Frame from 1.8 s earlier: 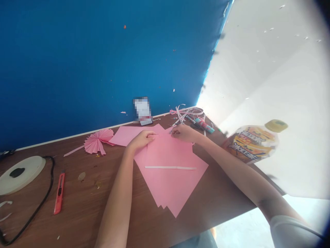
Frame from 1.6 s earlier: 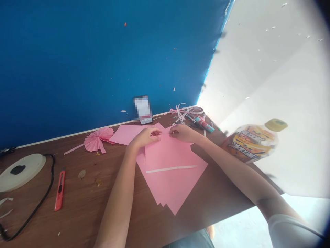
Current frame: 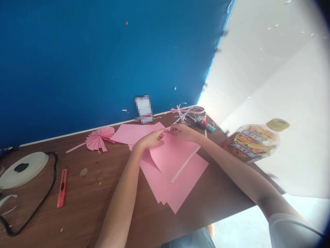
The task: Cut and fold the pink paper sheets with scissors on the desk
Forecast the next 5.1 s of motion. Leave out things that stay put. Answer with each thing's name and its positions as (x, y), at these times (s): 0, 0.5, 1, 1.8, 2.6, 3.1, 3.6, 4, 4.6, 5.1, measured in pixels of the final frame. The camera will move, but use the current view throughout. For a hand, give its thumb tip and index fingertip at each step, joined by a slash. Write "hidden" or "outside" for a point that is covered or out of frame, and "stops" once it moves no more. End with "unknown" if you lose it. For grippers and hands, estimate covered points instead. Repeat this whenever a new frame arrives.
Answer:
left hand: (164, 143)/(169, 133) (164, 142)/(170, 136) (165, 140)/(171, 133) (164, 140)/(170, 131) (163, 142)/(168, 128) (164, 142)/(168, 129) (165, 142)/(168, 130) (165, 140)/(169, 130) (167, 135)/(171, 134) (167, 137)/(170, 129)
right hand: (172, 132)/(173, 135) (170, 133)/(172, 135) (168, 130)/(171, 133) (167, 129)/(171, 131) (173, 122)/(174, 125) (174, 122)/(175, 125) (174, 123)/(178, 127) (174, 122)/(177, 126) (174, 123)/(175, 126) (174, 122)/(175, 124)

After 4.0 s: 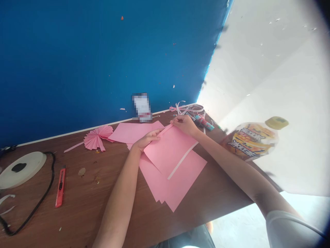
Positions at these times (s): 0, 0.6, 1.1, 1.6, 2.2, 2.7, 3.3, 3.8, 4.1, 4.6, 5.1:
left hand: (162, 139)/(167, 129) (165, 134)/(169, 133) (165, 137)/(168, 128) (165, 137)/(167, 126) (164, 135)/(167, 124) stops

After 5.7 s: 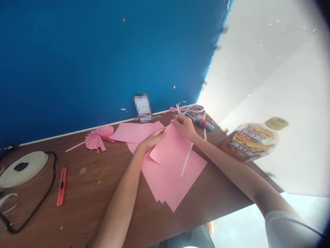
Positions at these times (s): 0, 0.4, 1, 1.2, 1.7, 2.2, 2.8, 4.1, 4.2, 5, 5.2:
pink paper sheet with a white tape strip: (173, 147) (172, 151) (173, 151) (172, 154) (171, 155) (176, 157) (174, 157) (173, 158) (172, 158) (170, 155) (173, 153)
left hand: (167, 132)/(172, 129) (167, 131)/(172, 131) (169, 134)/(172, 131) (168, 133)/(171, 132) (168, 133)/(166, 138) (170, 133)/(168, 139) (170, 132)/(166, 138) (167, 132)/(164, 138) (167, 133)/(164, 138) (164, 129)/(167, 134) (164, 129)/(164, 134)
right hand: (172, 121)/(176, 123) (169, 124)/(172, 126) (169, 124)/(172, 126) (168, 126)/(171, 128) (168, 127)/(170, 130) (169, 127)/(170, 129) (168, 127)/(170, 129) (168, 128)/(168, 123) (168, 128)/(168, 124) (170, 126)/(167, 126) (174, 123)/(172, 121)

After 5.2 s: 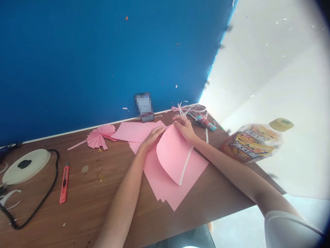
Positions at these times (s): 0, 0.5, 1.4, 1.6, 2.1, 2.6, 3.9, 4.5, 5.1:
pink paper sheet with a white tape strip: (175, 153) (174, 152) (172, 153) (172, 153) (175, 153) (176, 147) (176, 157) (175, 160) (176, 160)
left hand: (166, 129)/(166, 134) (166, 135)/(163, 132) (168, 135)/(166, 130) (168, 136)/(166, 130) (168, 136)/(166, 129) (169, 135)/(168, 134) (172, 138)/(168, 139) stops
right hand: (176, 123)/(174, 121) (177, 124)/(176, 122) (177, 124)/(175, 122) (177, 124)/(176, 122) (175, 124)/(175, 121) (176, 120)/(172, 118) (174, 136)/(169, 132) (174, 138)/(170, 133) (174, 139)/(170, 134)

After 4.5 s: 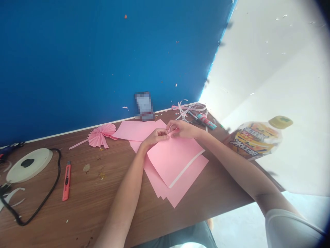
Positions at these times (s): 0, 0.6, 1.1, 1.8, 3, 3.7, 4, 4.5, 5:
pink paper sheet with a white tape strip: (175, 158) (176, 159) (175, 159) (181, 154) (183, 152) (184, 148) (185, 146) (176, 145) (175, 154)
left hand: (170, 139)/(168, 139) (171, 139)/(170, 139) (170, 141)/(169, 140) (173, 138)/(173, 139) (172, 141)/(171, 139) (170, 137)/(171, 133) (169, 138)/(171, 132) (161, 132)/(162, 128) (170, 138)/(168, 140)
right hand: (174, 136)/(170, 132) (173, 137)/(170, 133) (174, 138)/(170, 135) (175, 136)/(178, 137) (178, 137)/(181, 137) (180, 131)/(182, 131) (180, 131)/(183, 130) (179, 132)/(184, 132) (173, 135)/(173, 138)

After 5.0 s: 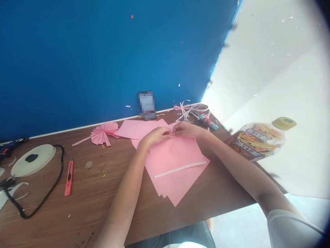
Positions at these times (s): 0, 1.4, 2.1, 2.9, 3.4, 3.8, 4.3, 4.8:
pink paper sheet with a white tape strip: (176, 154) (176, 147) (172, 139) (173, 149) (179, 149) (182, 149) (183, 141) (179, 130)
left hand: (172, 137)/(170, 139) (159, 135)/(155, 137) (151, 128)/(146, 133) (169, 137)/(171, 137) (174, 137)/(170, 139) (172, 142)/(173, 140) (164, 144)/(170, 140) (159, 130)/(159, 129)
right hand: (175, 135)/(175, 137) (179, 131)/(181, 133) (184, 119)/(183, 114) (180, 120)/(175, 118) (178, 124)/(176, 117) (180, 124)/(178, 116) (185, 119)/(184, 111) (189, 109)/(191, 103)

